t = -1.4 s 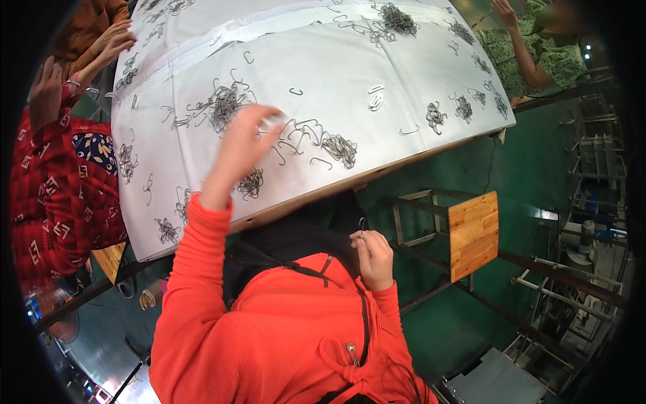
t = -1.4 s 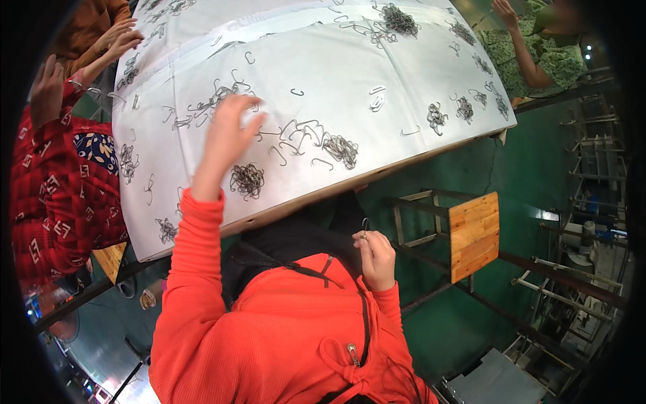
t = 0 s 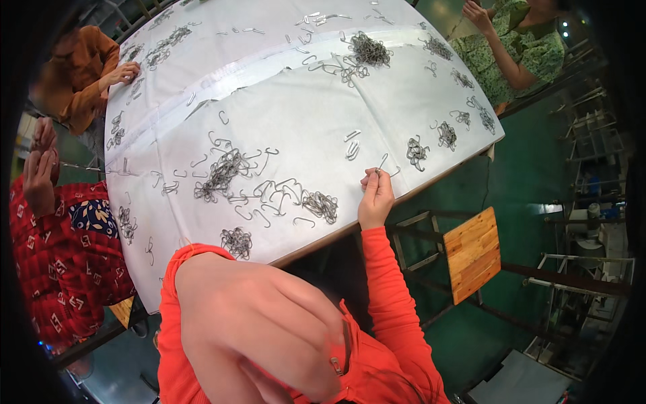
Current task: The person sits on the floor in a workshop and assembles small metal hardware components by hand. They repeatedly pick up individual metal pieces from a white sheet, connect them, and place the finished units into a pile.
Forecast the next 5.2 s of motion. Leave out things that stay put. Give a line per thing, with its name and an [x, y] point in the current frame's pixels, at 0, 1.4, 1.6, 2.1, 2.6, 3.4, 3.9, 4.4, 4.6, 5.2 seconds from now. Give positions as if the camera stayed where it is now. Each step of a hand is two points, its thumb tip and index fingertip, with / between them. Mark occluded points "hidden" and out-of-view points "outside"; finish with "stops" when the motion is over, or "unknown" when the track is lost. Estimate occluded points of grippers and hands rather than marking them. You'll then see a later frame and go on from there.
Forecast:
metal chain of hooks and links: [380, 167] [362, 198] [363, 194] [365, 175] [352, 173] [334, 238] [335, 245] [332, 252] [334, 250] [343, 247]
bunch of flat silver links: hidden [283, 51] [286, 48] [298, 111] [338, 139] stops
flat silver link: hidden hidden hidden hidden [315, 115] [315, 115] [315, 115] [309, 117] [310, 128] [315, 173]
flat silver link: hidden hidden hidden hidden [347, 172] [331, 228] [338, 234] hidden hidden hidden
left hand: outside [265, 31]/[262, 26] [296, 46]/[296, 40] [302, 115]/[306, 106] [351, 179]/[352, 168] [335, 229]/[337, 235] [338, 240]/[342, 241] [303, 116]/[308, 111] [298, 114]/[300, 112] [301, 140]/[303, 136]
right hand: [371, 173]/[365, 173] [354, 200]/[354, 193] [355, 197]/[354, 191] [359, 181]/[358, 178] [351, 182]/[353, 179] [340, 243]/[324, 249] [336, 248]/[325, 249] [332, 261]/[324, 257] [335, 259]/[326, 254] [342, 256]/[334, 249]

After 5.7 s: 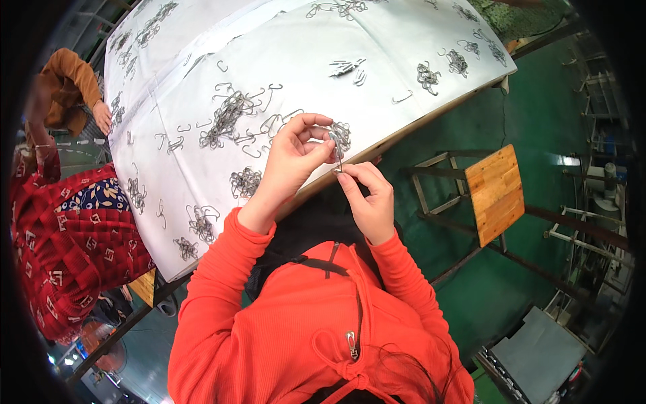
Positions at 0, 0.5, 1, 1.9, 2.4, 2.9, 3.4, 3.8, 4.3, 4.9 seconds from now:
metal chain of hooks and links: [339, 165] [319, 168] [266, 163] [279, 165] [317, 155] [335, 166] [362, 196] [348, 203] [350, 202] [340, 184]
flat silver link: [335, 144] [306, 156] hidden hidden hidden hidden hidden hidden hidden hidden
flat silver link: hidden hidden hidden hidden hidden hidden hidden [336, 89] [343, 91] [337, 180]
bent wire hook: hidden hidden hidden [284, 102] [326, 143] [360, 164] hidden hidden hidden hidden
left hand: [330, 141]/[329, 120] [304, 152]/[299, 133] [265, 169]/[257, 164] [276, 170]/[275, 162] [307, 161]/[300, 148] [327, 156]/[325, 140] [346, 77]/[345, 73] [332, 93]/[331, 90] [338, 98]/[338, 93] [335, 187]/[335, 179]
right hand: [341, 175]/[341, 168] [326, 178]/[328, 172] [313, 141]/[313, 131] [289, 110]/[291, 108] [327, 151]/[325, 152] [345, 174]/[351, 166] [369, 199]/[374, 194] [357, 206]/[361, 201] [358, 203]/[361, 199] [344, 195]/[348, 191]

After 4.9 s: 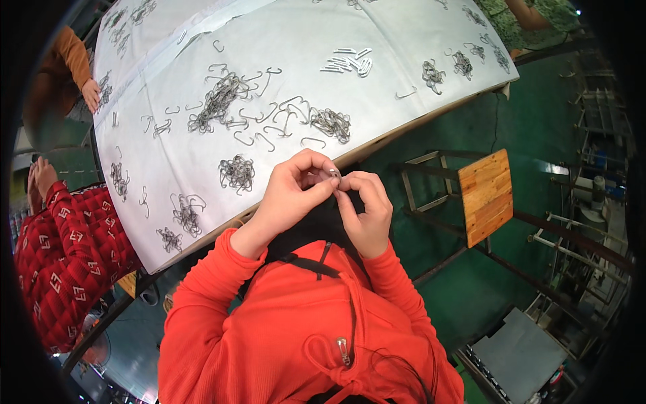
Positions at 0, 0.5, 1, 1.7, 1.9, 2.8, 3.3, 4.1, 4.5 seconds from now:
metal chain of hooks and links: [337, 179] [307, 191] [310, 192] [310, 190] [317, 188] [336, 188] [340, 190] [330, 188] [317, 185]
bent wire hook: hidden hidden hidden [317, 137] [333, 181] hidden hidden hidden hidden
left hand: [332, 182]/[332, 173] [305, 196]/[304, 191] [308, 194]/[308, 188] [308, 192]/[307, 188] [313, 194]/[313, 188] [328, 97]/[328, 90] [334, 70]/[332, 67] [323, 191]/[323, 186] [313, 189]/[311, 184]
right hand: [339, 190]/[345, 186] [323, 152]/[325, 144] [277, 116]/[278, 111] [318, 131]/[317, 124] [340, 185]/[337, 180] [346, 197]/[350, 195] [352, 192]/[354, 190] [336, 191]/[340, 182] [271, 122]/[270, 115]

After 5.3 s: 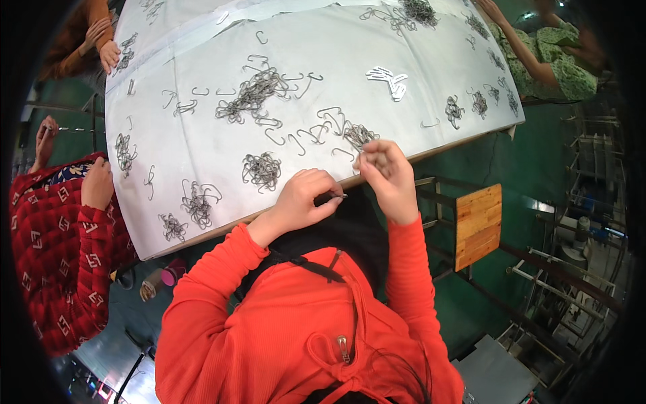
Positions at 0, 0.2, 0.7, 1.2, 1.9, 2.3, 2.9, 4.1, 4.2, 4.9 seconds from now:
metal chain of hooks and links: [342, 196] [347, 196] [361, 206] [366, 206] [368, 204] [366, 201] [346, 194] [346, 196] [345, 196] hidden
flat silver link: hidden hidden hidden hidden [386, 177] [367, 197] hidden hidden hidden hidden
bent wire hook: [359, 162] [374, 201] [371, 204] hidden hidden hidden hidden hidden hidden hidden
left hand: [338, 199]/[336, 194] [343, 200]/[340, 196] [352, 208]/[352, 204] [368, 112]/[369, 108] [382, 184]/[379, 183] [360, 204]/[361, 199] [340, 197]/[339, 193] stops
right hand: [362, 162]/[362, 155] [377, 204]/[375, 195] [376, 204]/[375, 201] [377, 220]/[381, 218] [373, 214]/[378, 209] [361, 212]/[368, 205] [354, 142]/[360, 126] [540, 276]/[471, 366] [540, 282]/[472, 367] [267, 94]/[257, 85]

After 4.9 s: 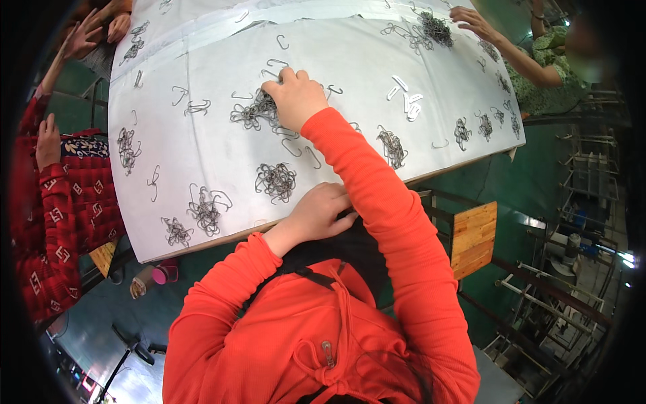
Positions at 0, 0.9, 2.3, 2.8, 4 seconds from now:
metal chain of hooks and links: hidden [357, 212] [360, 212] [358, 212] [375, 228]
left hand: [353, 214]/[353, 208] [354, 217]/[353, 210] [353, 216]/[351, 211] [352, 216]/[351, 211] [367, 207]/[370, 199]
right hand: [282, 102]/[273, 91] [297, 92]/[291, 79] [316, 91]/[317, 91] [386, 156]/[384, 146] [382, 240]/[388, 237]

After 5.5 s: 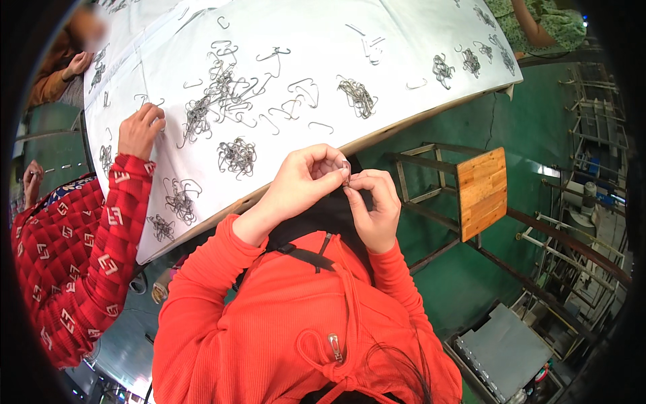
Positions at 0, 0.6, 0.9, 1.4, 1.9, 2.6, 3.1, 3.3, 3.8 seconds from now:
metal chain of hooks and links: [347, 182] [334, 182] stops
bent wire hook: hidden hidden hidden hidden hidden [283, 81] [293, 77] [340, 137] [340, 179]
left hand: [341, 174]/[342, 170] [330, 183]/[331, 174] [331, 186]/[341, 167] [333, 184]/[332, 179] [332, 183]/[331, 178] stops
right hand: [347, 187]/[353, 184] [287, 123]/[289, 117] [247, 107]/[250, 101] [291, 91]/[292, 91] [277, 94]/[278, 91] [291, 82]/[292, 79] [299, 82]/[300, 81] [341, 136]/[339, 132] [348, 173]/[344, 171]

